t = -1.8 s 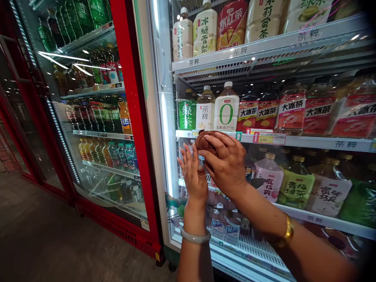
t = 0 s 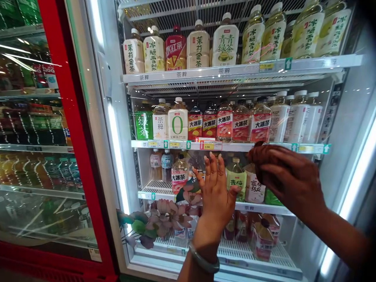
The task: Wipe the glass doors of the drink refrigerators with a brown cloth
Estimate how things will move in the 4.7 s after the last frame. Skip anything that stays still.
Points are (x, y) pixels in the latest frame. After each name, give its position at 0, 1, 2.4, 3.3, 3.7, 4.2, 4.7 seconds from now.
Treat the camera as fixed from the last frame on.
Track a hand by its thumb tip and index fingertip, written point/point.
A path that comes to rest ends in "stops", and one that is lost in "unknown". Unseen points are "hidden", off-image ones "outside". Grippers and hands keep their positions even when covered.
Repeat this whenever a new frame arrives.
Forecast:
brown cloth: (261, 155) (294, 154) (323, 178) (361, 187) outside outside outside
left hand: (240, 187)/(220, 157) (264, 194)/(246, 162) (317, 211)/(295, 171) (365, 214)/(365, 176) outside outside outside
right hand: (262, 171)/(260, 167) (289, 170)/(290, 165) (314, 193)/(312, 188) (355, 200)/(355, 191) outside outside outside

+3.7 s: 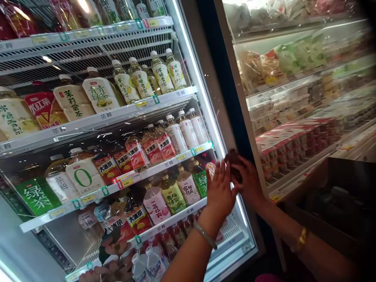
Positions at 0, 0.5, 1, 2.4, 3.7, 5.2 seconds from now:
brown cloth: (233, 161) (232, 112) (240, 79) (260, 142) (273, 219) (239, 177)
left hand: (237, 185)/(230, 164) (249, 137)/(232, 119) (250, 95)/(236, 72) (270, 162)/(254, 143) (277, 235)/(266, 208) (244, 202)/(234, 180)
right hand: (233, 174)/(230, 165) (231, 127)/(231, 117) (233, 84)/(236, 76) (268, 147)/(264, 141) (269, 216)/(267, 213) (239, 186)/(235, 181)

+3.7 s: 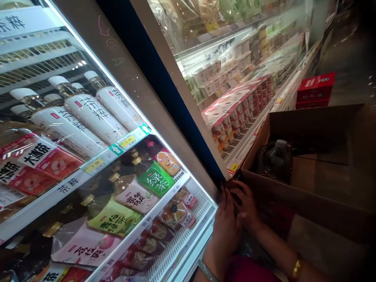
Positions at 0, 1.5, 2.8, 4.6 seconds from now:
brown cloth: (233, 196) (189, 168) (120, 272) (64, 252)
left hand: (238, 210)/(226, 185) (200, 196)/(183, 175) (126, 266)/(87, 257) outside
right hand: (229, 194)/(227, 192) (190, 181)/(184, 176) (121, 278)/outside (79, 269)/(55, 277)

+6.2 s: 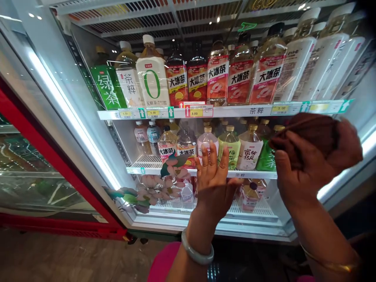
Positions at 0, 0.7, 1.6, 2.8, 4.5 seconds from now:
brown cloth: (314, 137) (241, 152) hidden (319, 179) (234, 192)
left hand: (242, 182)/(226, 150) (242, 180)/(226, 150) (270, 187)/(255, 157) (280, 187)/(275, 164) (207, 195)/(204, 176)
right hand: (272, 154)/(287, 139) (237, 175)/(236, 167) unknown

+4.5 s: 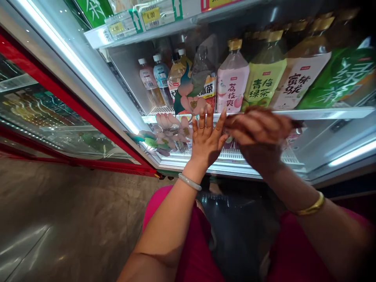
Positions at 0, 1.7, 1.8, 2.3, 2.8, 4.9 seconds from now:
brown cloth: (264, 121) (326, 127) (316, 136) (337, 137) (341, 135) hidden
left hand: (226, 134)/(224, 111) (281, 149)/(292, 127) (284, 152)/(292, 129) (301, 153)/(314, 132) (306, 160)/(323, 140) (251, 129)/(262, 101)
right hand: (241, 133)/(237, 129) (311, 134)/(310, 136) (302, 144)/(296, 144) (321, 149)/(327, 137) (336, 146)/(333, 136) unknown

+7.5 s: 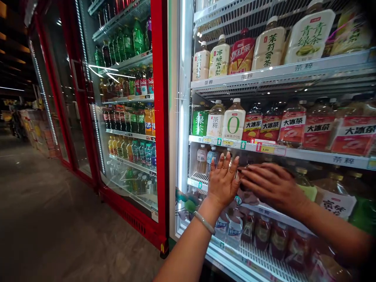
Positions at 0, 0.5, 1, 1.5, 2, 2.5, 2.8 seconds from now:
brown cloth: (258, 172) (240, 132) (239, 89) (255, 79) (289, 78) (323, 74) (335, 94)
left hand: (235, 175)/(235, 156) (217, 146)/(212, 128) (208, 126)/(209, 105) (214, 121)/(218, 101) (244, 117)/(250, 92) (260, 114)/(271, 84) (265, 116)/(270, 89)
right hand: (249, 183)/(238, 177) (218, 143)/(211, 139) (216, 108)/(214, 106) (231, 97)/(229, 95) (266, 90)/(264, 88) (287, 90)/(286, 85) (300, 108)/(292, 106)

